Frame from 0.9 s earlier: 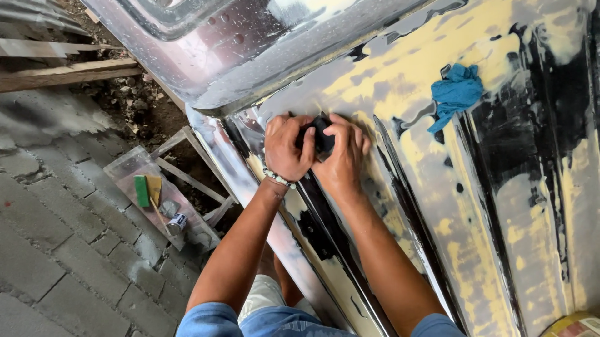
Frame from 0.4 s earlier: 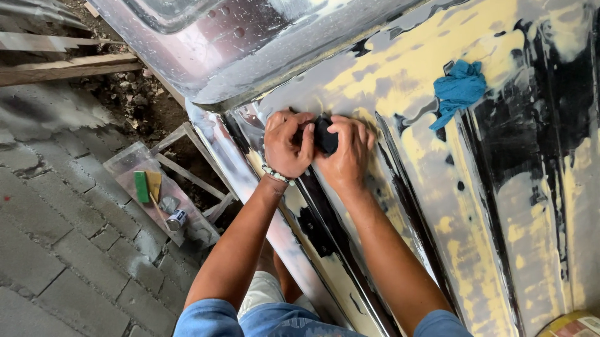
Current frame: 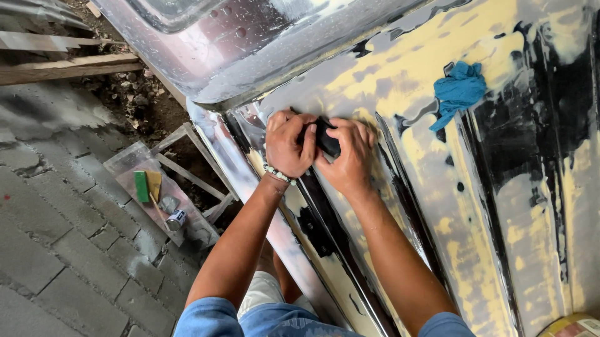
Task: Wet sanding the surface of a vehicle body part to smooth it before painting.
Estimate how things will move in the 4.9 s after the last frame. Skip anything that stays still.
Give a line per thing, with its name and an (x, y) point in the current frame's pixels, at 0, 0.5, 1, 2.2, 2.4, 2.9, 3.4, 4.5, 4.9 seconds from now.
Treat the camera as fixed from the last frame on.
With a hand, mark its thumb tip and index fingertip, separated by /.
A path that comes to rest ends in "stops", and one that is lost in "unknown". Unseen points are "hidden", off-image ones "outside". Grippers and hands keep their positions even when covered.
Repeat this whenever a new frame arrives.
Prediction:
small dark piece of sandpaper: (324, 137) (346, 115) (362, 85) (358, 140) (356, 90) (363, 139) (362, 144) (354, 100) (331, 77)
left hand: (311, 127)/(312, 120) (312, 128)/(314, 107) (313, 127)/(311, 98) (321, 129)/(311, 99) (318, 131)/(310, 100) (320, 125)/(309, 96) (318, 124)/(310, 94) (315, 131)/(308, 98) (289, 128)/(273, 97)
right hand: (318, 146)/(331, 131) (343, 130)/(345, 114) (352, 105)/(356, 90) (356, 147)/(357, 135) (354, 103)/(356, 88) (354, 150)/(361, 136) (355, 152)/(358, 140) (344, 110)/(350, 97) (324, 88)/(329, 76)

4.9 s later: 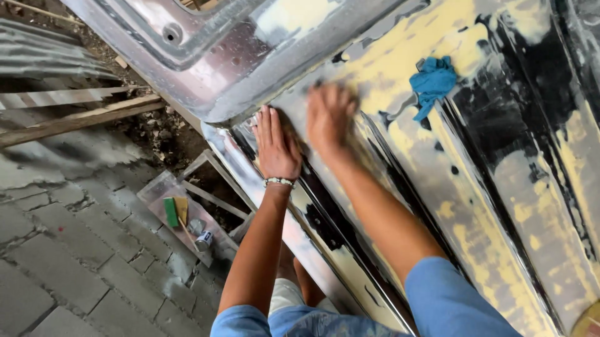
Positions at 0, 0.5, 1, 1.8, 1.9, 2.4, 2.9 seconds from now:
small dark piece of sandpaper: (319, 90) (329, 74) (316, 86) (297, 107) (334, 82) (313, 95) (282, 126)
left hand: (290, 137)/(273, 112) (283, 127)/(274, 107) (283, 127)/(272, 108) (282, 129)/(271, 107) (281, 127)/(271, 105) (280, 129)/(269, 105) (258, 139)/(248, 117)
right hand: (314, 99)/(316, 89) (310, 93)/(311, 81) (300, 104)/(298, 94) (296, 118)/(295, 105) (318, 91)/(322, 82) (304, 115)/(306, 103) (284, 131)/(283, 121)

